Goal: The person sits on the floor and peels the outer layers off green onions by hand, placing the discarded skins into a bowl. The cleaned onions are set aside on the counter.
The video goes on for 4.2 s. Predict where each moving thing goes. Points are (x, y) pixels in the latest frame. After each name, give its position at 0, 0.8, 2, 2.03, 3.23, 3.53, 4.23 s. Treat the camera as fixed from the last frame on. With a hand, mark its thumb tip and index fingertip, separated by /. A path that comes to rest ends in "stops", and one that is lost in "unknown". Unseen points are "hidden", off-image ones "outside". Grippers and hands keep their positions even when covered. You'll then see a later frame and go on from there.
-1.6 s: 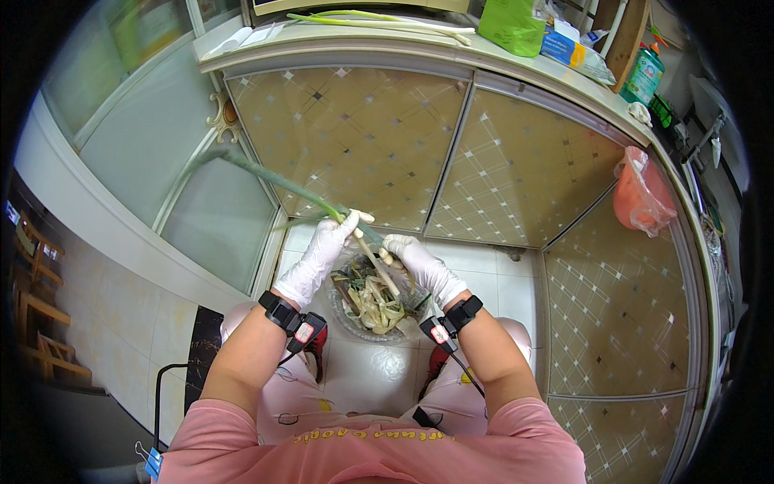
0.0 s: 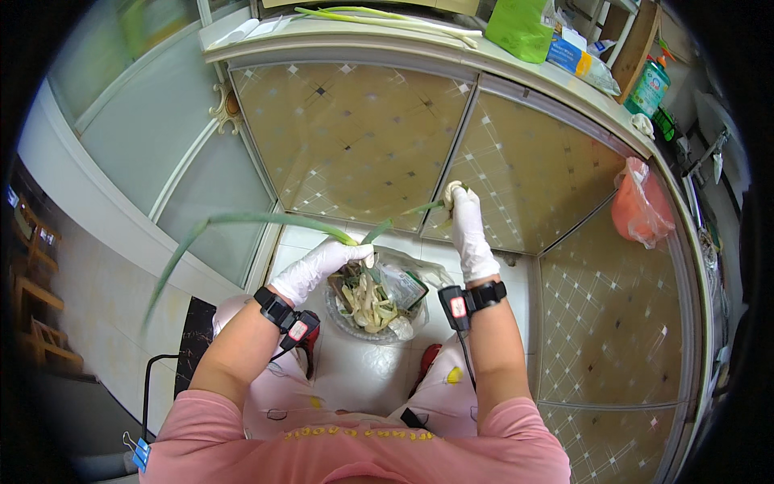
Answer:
slender green onion: (333, 231) (339, 215) (343, 206) (343, 206) (377, 235) (380, 242) (367, 239)
left hand: (370, 251)/(369, 264) (349, 231)/(359, 226) (353, 228)/(360, 224) (353, 228)/(360, 224) (381, 250)/(389, 243) (381, 256)/(388, 253) (373, 245)/(376, 246)
right hand: (445, 188)/(442, 202) (365, 266)/(373, 263) (412, 327)/(406, 326) (413, 328)/(408, 326) (409, 209)/(408, 199) (429, 214)/(410, 192) (476, 180)/(467, 186)

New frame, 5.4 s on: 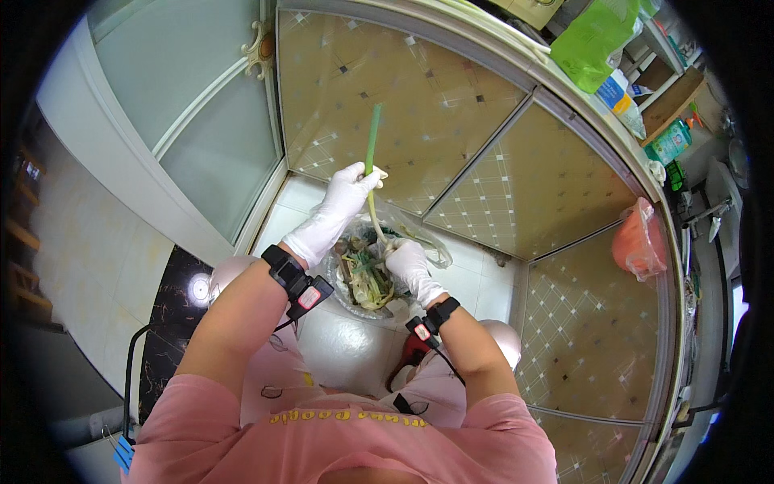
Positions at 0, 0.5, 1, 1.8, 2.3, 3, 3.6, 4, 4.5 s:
slender green onion: (369, 172) (379, 181) outside (490, 18) stops
thick green onion: (426, 245) (426, 245) (426, 245) (426, 245) (412, 225) (399, 210) (401, 217) (416, 195) (392, 181)
clear plastic bag: (429, 246) (429, 246) (429, 246) (429, 246) (430, 223) (418, 208) (413, 209) (432, 208) (427, 204)
left hand: (379, 174)/(383, 176) (367, 161)/(376, 165) (384, 173)/(390, 178) (387, 179)/(396, 175) (388, 192)/(393, 176) (374, 191)/(386, 182) (373, 207)/(396, 171) (397, 204)/(403, 185) (395, 189)/(394, 178)
right hand: (391, 249)/(389, 247) (422, 234)/(426, 226) (512, 20)/(514, 17) (432, 191)/(425, 188) (426, 227)/(427, 223) (427, 200)/(426, 193) (416, 218)/(408, 205) (438, 186)/(438, 171) (427, 197)/(427, 180)

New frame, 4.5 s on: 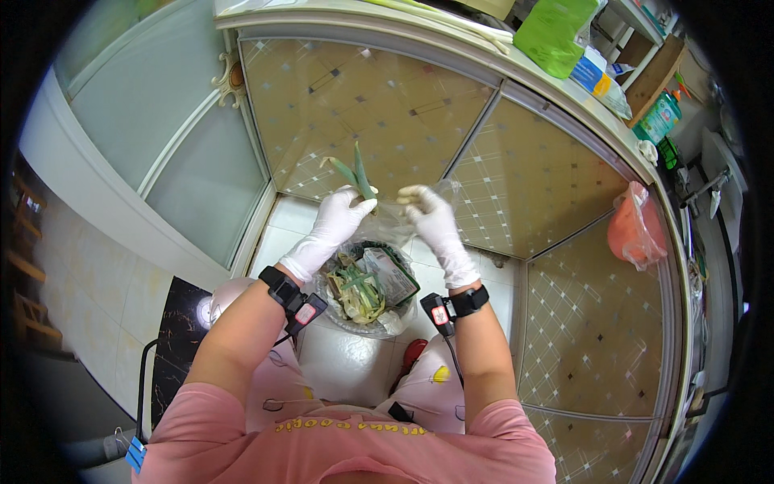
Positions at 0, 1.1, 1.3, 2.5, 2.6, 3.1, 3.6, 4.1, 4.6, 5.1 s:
thick green onion: (368, 196) (459, 182) (497, 178) (390, 234) (384, 228) (374, 227) (368, 228) (364, 234) stops
clear plastic bag: (405, 215) (383, 205) (381, 215) (411, 221) (430, 225) stops
left hand: (371, 204)/(370, 193) (347, 196)/(357, 179) (345, 196)/(356, 178) (366, 227)/(383, 206) (369, 233)/(386, 208) (369, 235)/(366, 214) (343, 223)/(346, 212) (359, 231)/(354, 225) stops
right hand: (404, 208)/(403, 191) (474, 183)/(477, 167) (512, 175)/(517, 160) (402, 238)/(396, 222) (393, 232)/(390, 219) (366, 233)/(376, 215) (361, 234)/(365, 219) (367, 232)/(367, 231) (375, 227)/(376, 228) (374, 236)/(382, 236)

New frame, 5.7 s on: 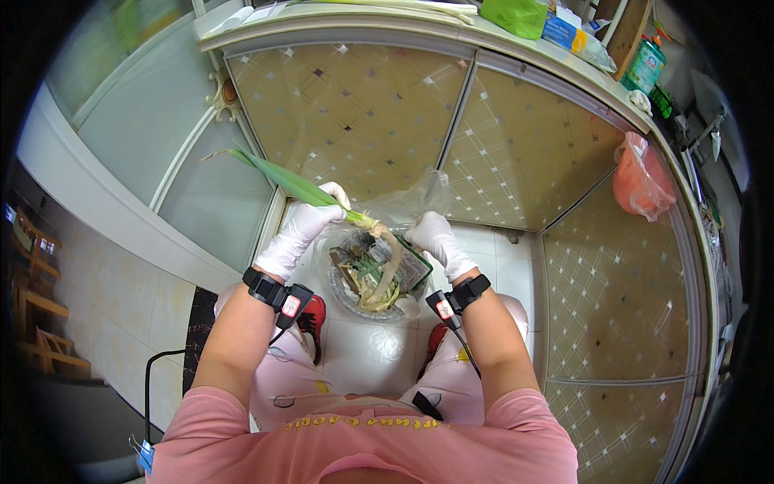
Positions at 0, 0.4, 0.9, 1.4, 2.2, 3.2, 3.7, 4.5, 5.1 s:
thick green onion: (359, 219) (365, 219) (367, 226) (347, 216) (357, 219) (359, 224) (362, 222) (361, 229) (363, 235)
left hand: (343, 215)/(343, 210) (355, 218)/(354, 211) (360, 226)/(358, 220) (333, 210)/(333, 204) (346, 215)/(350, 209) (353, 219)/(356, 211) (355, 216)/(358, 209) (354, 220)/(355, 218) (359, 232)/(360, 228)
right hand: (407, 234)/(416, 236) (379, 221)/(381, 223) (384, 234)/(393, 234) (399, 269)/(407, 265) (368, 228)/(368, 218) (364, 238)/(369, 228) (363, 232)/(368, 221) (371, 230)/(370, 234) (377, 242)/(382, 246)

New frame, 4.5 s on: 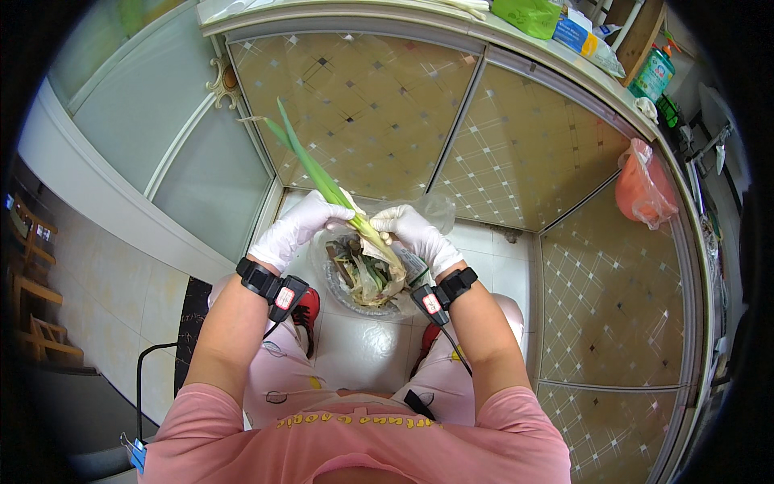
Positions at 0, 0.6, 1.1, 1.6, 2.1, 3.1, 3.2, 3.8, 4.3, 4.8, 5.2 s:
thick green onion: (359, 223) (362, 229) (348, 217) (352, 208) (346, 193) (334, 192) (334, 192) (311, 179) (322, 177) (310, 178) (310, 185)
left hand: (353, 213)/(353, 211) (358, 226)/(358, 222) (343, 209)/(344, 206) (343, 204)/(347, 193) (369, 217)/(376, 210) (364, 212)/(368, 209) (363, 209)/(366, 206) (343, 189)/(349, 190) (345, 188)/(347, 184) (368, 222)/(371, 216) (366, 222)/(367, 214)
right hand: (369, 224)/(369, 228) (375, 236)/(380, 240) (397, 249)/(406, 248) (384, 246)/(383, 234) (374, 225)/(369, 219) (390, 238)/(389, 237) (391, 240)/(390, 239) (393, 265)/(397, 258) (379, 254)/(380, 246) (385, 243)/(377, 241) (387, 251)/(383, 247)

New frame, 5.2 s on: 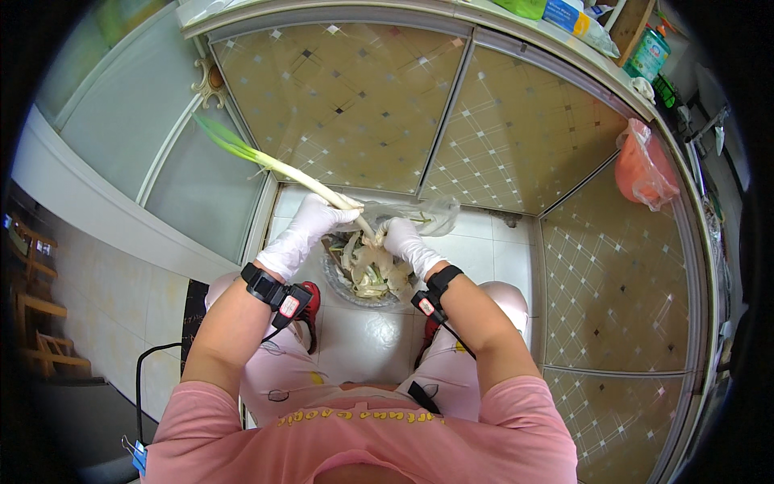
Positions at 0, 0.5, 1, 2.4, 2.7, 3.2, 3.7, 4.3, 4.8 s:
left hand: (360, 213)/(361, 204) (347, 197)/(351, 192) (337, 187)/(341, 180) (369, 205)/(371, 207) (366, 206)/(368, 207) (367, 191)/(371, 192) (362, 189)/(363, 187) (364, 190)/(364, 189) (371, 202)/(374, 199)

